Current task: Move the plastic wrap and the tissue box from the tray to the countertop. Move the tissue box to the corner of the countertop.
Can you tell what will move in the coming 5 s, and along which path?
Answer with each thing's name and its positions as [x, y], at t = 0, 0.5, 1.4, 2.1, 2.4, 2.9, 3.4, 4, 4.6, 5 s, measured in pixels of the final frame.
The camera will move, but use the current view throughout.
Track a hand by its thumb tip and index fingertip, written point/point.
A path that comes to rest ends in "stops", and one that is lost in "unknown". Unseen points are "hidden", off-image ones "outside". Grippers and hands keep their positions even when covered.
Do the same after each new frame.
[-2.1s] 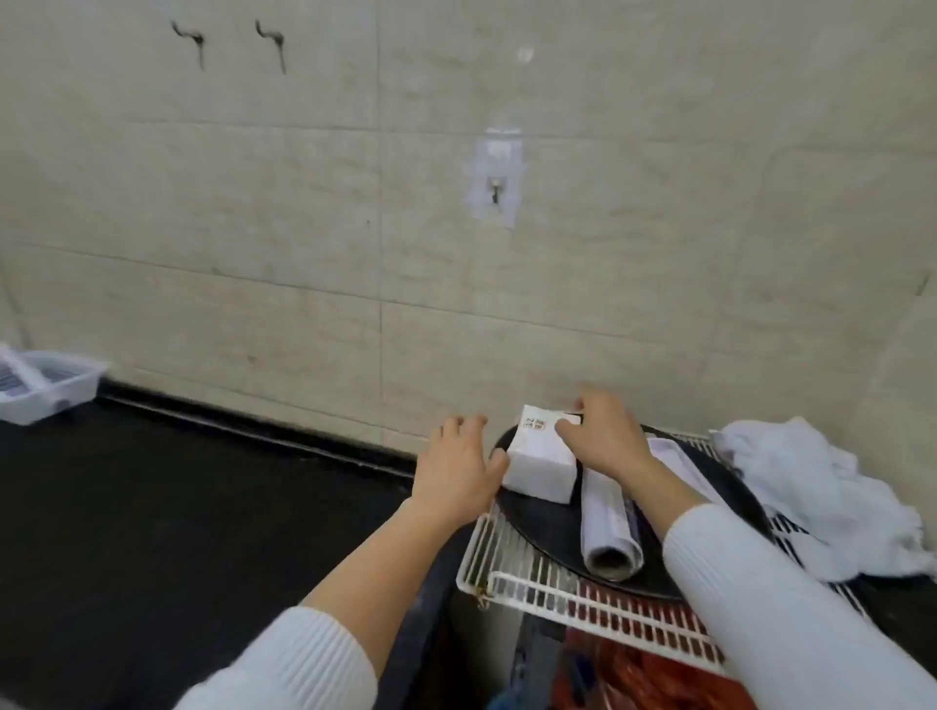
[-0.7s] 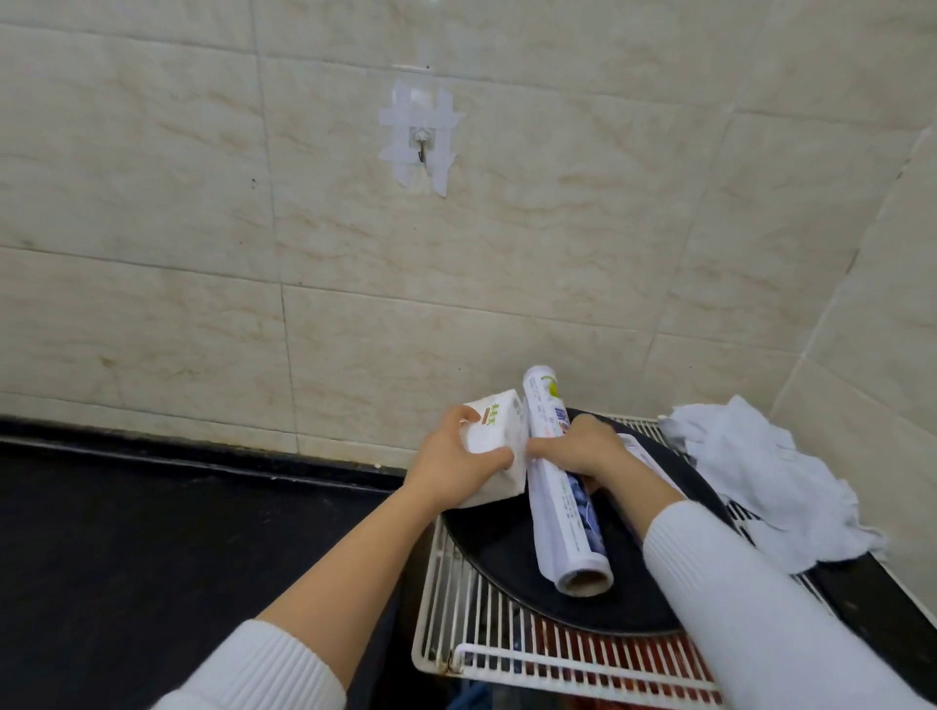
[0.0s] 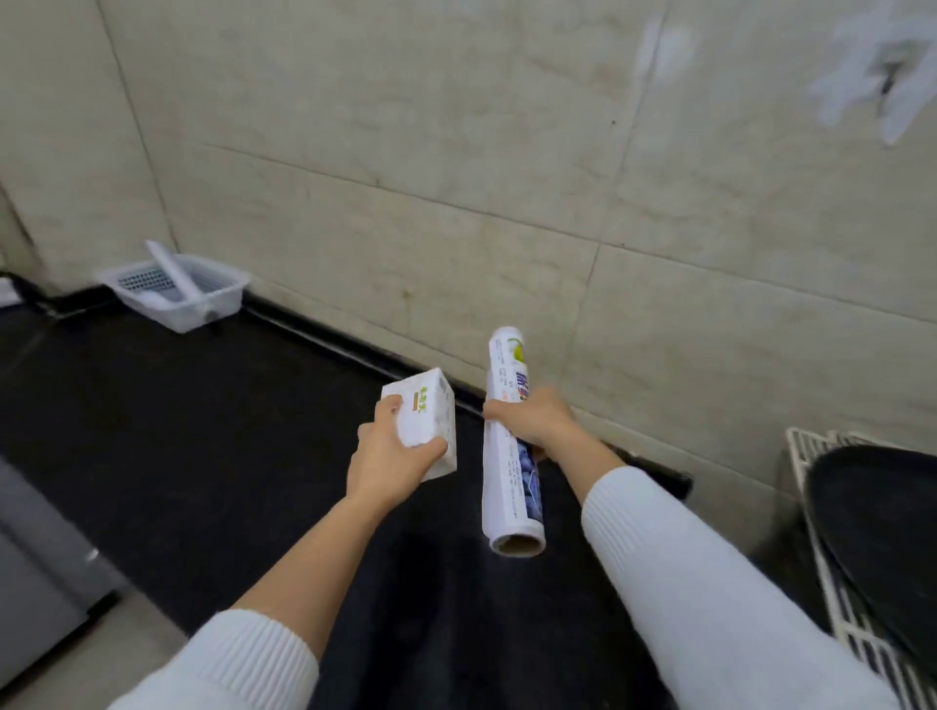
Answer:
full white tissue pack: [423, 420] [324, 472] [322, 487] [322, 487] [322, 487] [322, 487] [322, 487] [322, 487] [315, 465] [143, 403]
thick plastic wrap roll: [511, 442] [387, 527] [389, 516] [389, 516] [389, 516] [389, 516] [389, 516] [389, 516] [380, 530] [229, 447]
printed paper sleeve for plastic wrap: [511, 442] [387, 527] [389, 516] [389, 516] [389, 516] [389, 516] [389, 516] [389, 516] [380, 530] [229, 447]
purple cardboard box: outside outside outside outside outside [756, 440] [466, 554] [458, 567] stops
left hand: [441, 441]/[400, 394] [321, 513]/[317, 457] [491, 440]/[487, 405] outside/[926, 559] outside/[917, 573] [657, 481]/[636, 442] [302, 538]/[300, 507] [269, 568]/[267, 539] [323, 504]/[305, 452] [157, 434]/[131, 392]
right hand: [479, 408]/[503, 413] [369, 502]/[411, 504] [544, 440]/[585, 448] outside outside [755, 458]/[794, 435] [446, 558]/[484, 554] [400, 522]/[433, 497] [359, 508]/[405, 508] [208, 432]/[253, 435]

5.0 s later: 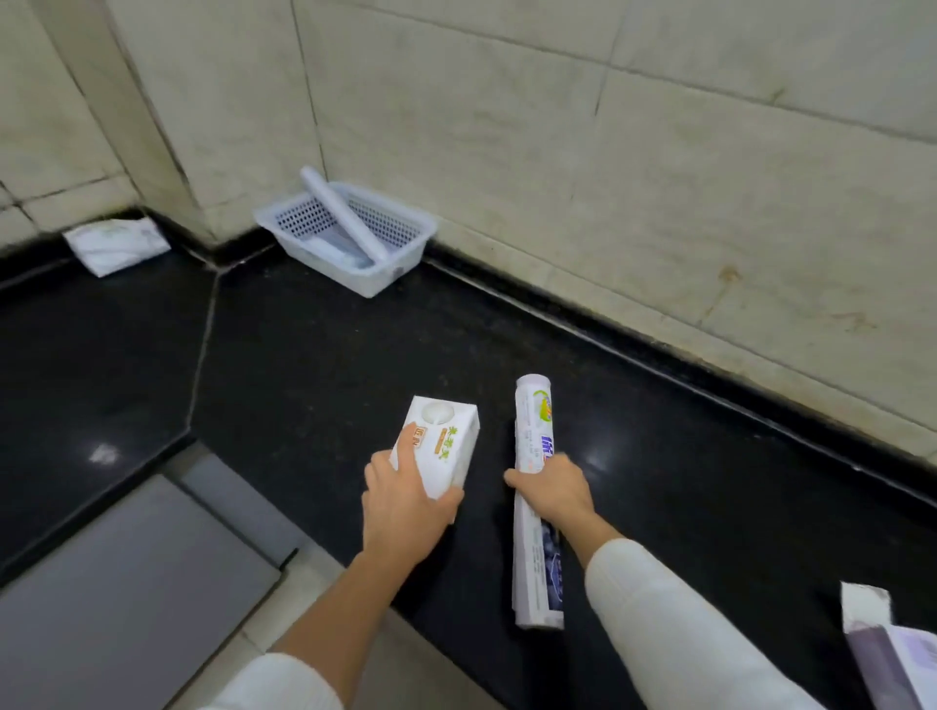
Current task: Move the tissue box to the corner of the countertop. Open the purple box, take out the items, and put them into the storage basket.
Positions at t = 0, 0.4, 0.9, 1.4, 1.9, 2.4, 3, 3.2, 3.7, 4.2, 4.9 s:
full white tissue pack: [438, 447] [202, 381] [174, 311] [160, 277] [127, 259] [136, 264] stops
thick plastic wrap roll: [537, 499] [306, 416] [274, 340] [279, 343] [268, 334] stops
printed paper sleeve for plastic wrap: [537, 499] [306, 416] [274, 340] [279, 343] [268, 334] stops
purple cardboard box: [899, 669] [899, 669] [899, 669] [899, 669] [899, 669] [899, 669] [899, 669] outside [750, 576] [499, 426] [342, 316]
left hand: [457, 485]/[409, 424] [210, 407]/[165, 361] [179, 327]/[139, 290] [148, 291]/[129, 256] [157, 276]/[148, 247] [360, 363]/[367, 329] [661, 578]/[659, 523] [665, 596]/[665, 540] [659, 549]/[639, 506] [453, 391]/[473, 391] [306, 291]/[316, 264]
right hand: [504, 476]/[540, 470] [267, 395]/[318, 389] [239, 327]/[281, 316] [243, 318]/[284, 305] [234, 309]/[277, 302] [403, 365]/[439, 366] [811, 623]/[862, 625] [890, 689]/outside [746, 577]/[786, 577] [482, 413]/[509, 407] [338, 261]/[338, 241]

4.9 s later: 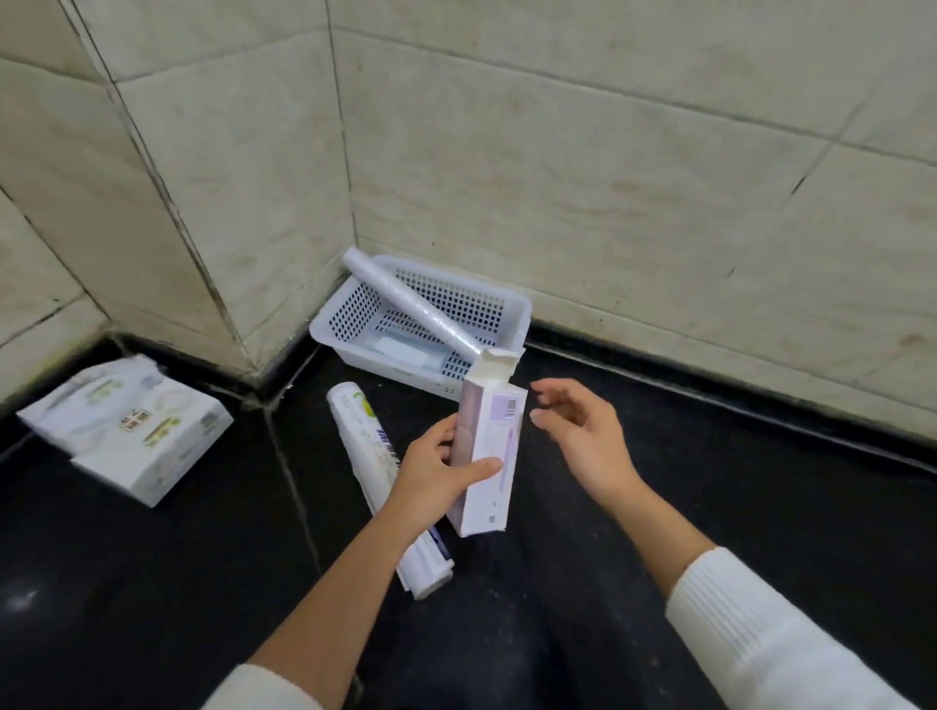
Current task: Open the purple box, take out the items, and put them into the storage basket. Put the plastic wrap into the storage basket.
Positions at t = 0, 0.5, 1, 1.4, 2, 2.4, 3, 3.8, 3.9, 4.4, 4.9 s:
thick plastic wrap roll: [385, 483] [385, 483] [385, 483] [385, 483] [385, 483] [385, 483] [385, 483] [385, 483] [385, 483] [385, 483] [414, 473]
purple cardboard box: [488, 454] [472, 417] [473, 413] [475, 394] [507, 387] [510, 429] [607, 504] stops
bunch of clear zip bags: hidden [509, 403] [531, 396] [549, 390] [598, 437] [664, 387] [580, 372] [440, 367] stops
left hand: [501, 466]/[479, 414] [486, 455]/[462, 387] [479, 443]/[464, 374] [465, 422]/[459, 361] [479, 406]/[503, 352] [504, 455]/[529, 403] [552, 483]/[569, 426] [396, 361]/[396, 351] [397, 361]/[396, 351] [336, 453]/[343, 438] [372, 489]/[363, 467]
right hand: [534, 417]/[529, 391] [490, 378]/[498, 382] [487, 402]/[507, 405] [546, 370]/[549, 380] [573, 453]/[569, 431] [674, 412]/[667, 407] [588, 399]/[583, 392] [446, 371]/[457, 356] [449, 369]/[453, 352] [409, 443]/[408, 443] [393, 482]/[406, 469]

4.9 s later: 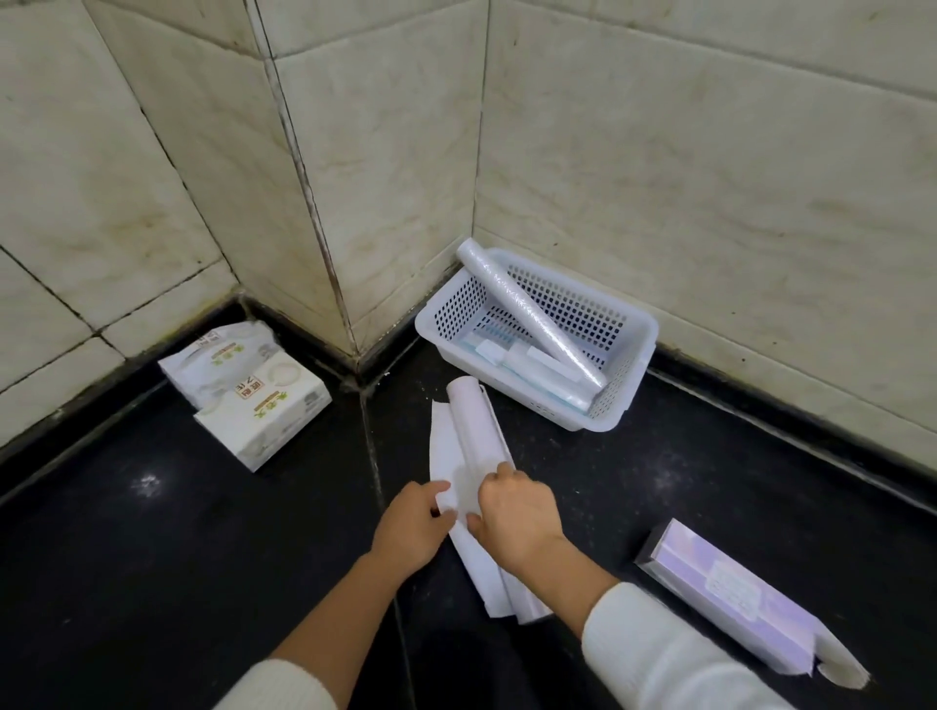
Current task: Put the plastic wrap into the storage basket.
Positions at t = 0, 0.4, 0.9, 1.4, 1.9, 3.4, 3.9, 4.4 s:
full white tissue pack: [265, 408] [265, 408] [265, 408] [265, 408] [265, 408] [252, 372] [251, 362] [242, 365]
crumpled half-used tissue pack: [218, 359] [218, 359] [218, 359] [218, 359] [218, 359] [215, 320] [223, 332] [208, 336]
thick plastic wrap roll: [498, 495] [514, 498] [557, 349] [527, 328] [518, 320] [513, 334] stops
printed paper sleeve for plastic wrap: [463, 512] [476, 519] [475, 506] [475, 434] stops
left hand: [453, 502]/[446, 474] [454, 511]/[454, 477] [440, 429]/[445, 436] [477, 354]/[456, 324] [428, 346]/[416, 315] [172, 345]/[162, 335] [185, 353]/[164, 332] [386, 381]/[378, 350]
right hand: [476, 503]/[491, 491] [483, 508]/[520, 484] [549, 364]/[555, 353] [519, 347]/[529, 315] [487, 324]/[492, 295] [261, 364]/[273, 327] [251, 369]/[264, 366] [431, 339]/[438, 352]

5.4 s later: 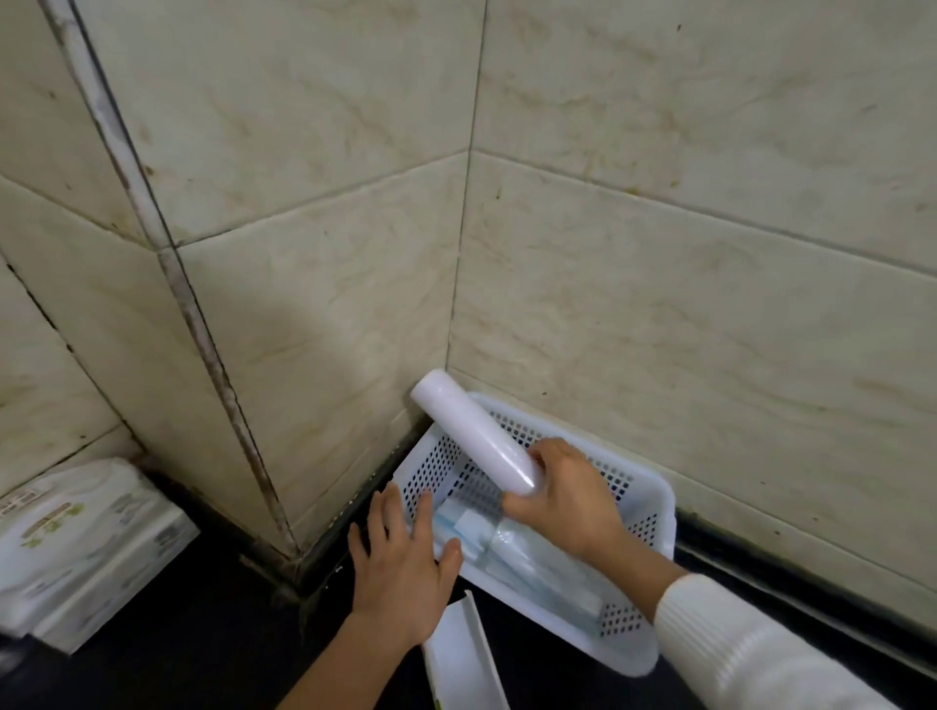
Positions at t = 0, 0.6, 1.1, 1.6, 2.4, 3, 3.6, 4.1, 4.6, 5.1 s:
thick plastic wrap roll: [515, 470] [533, 443] stops
printed paper sleeve for plastic wrap: [463, 659] [463, 659] [463, 659] [463, 659] [463, 659] [463, 659] [463, 659] [463, 659] [463, 659] outside
bunch of clear zip bags: [545, 574] [545, 574] [545, 574] [532, 562] [594, 477] [607, 471] [495, 481] [463, 528] [486, 521] [486, 521]
flat bundle of clear zip bags: [468, 530] [468, 530] [468, 530] [479, 541] [542, 580] [556, 588] [558, 572] stops
left hand: [453, 537]/[423, 485] [466, 511]/[450, 441] [460, 510]/[450, 445] [456, 528]/[474, 504] [499, 571]/[528, 542] [508, 574]/[511, 569] [423, 481]/[426, 450] [412, 492]/[399, 443] [515, 684]/[480, 622] outside
right hand: [502, 501]/[522, 464] [529, 453]/[547, 454] [520, 468]/[531, 439] [540, 605]/[561, 563] [592, 509]/[624, 491] [601, 501]/[628, 490] [492, 508]/[509, 491] [467, 554]/[486, 506] [688, 671]/[697, 671] outside

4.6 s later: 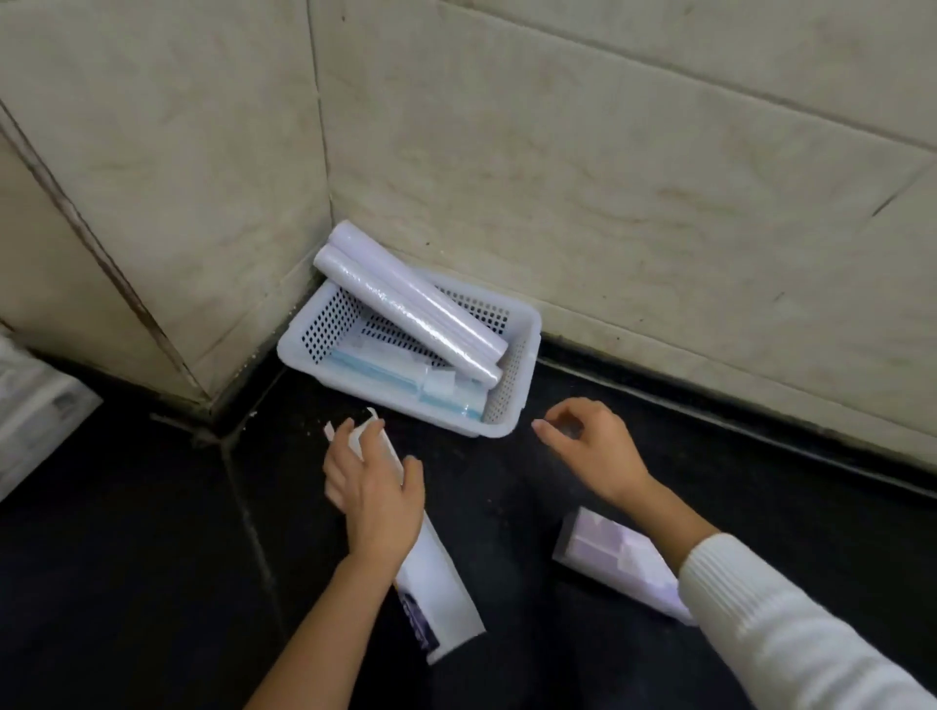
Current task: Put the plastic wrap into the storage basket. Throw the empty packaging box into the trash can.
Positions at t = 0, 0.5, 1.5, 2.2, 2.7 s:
purple cardboard box: [630, 564] [644, 569] outside hidden hidden
left hand: [410, 461]/[380, 425] [456, 572]/[422, 564] outside unknown
right hand: [534, 425]/[543, 427] [619, 601]/[620, 525] outside unknown

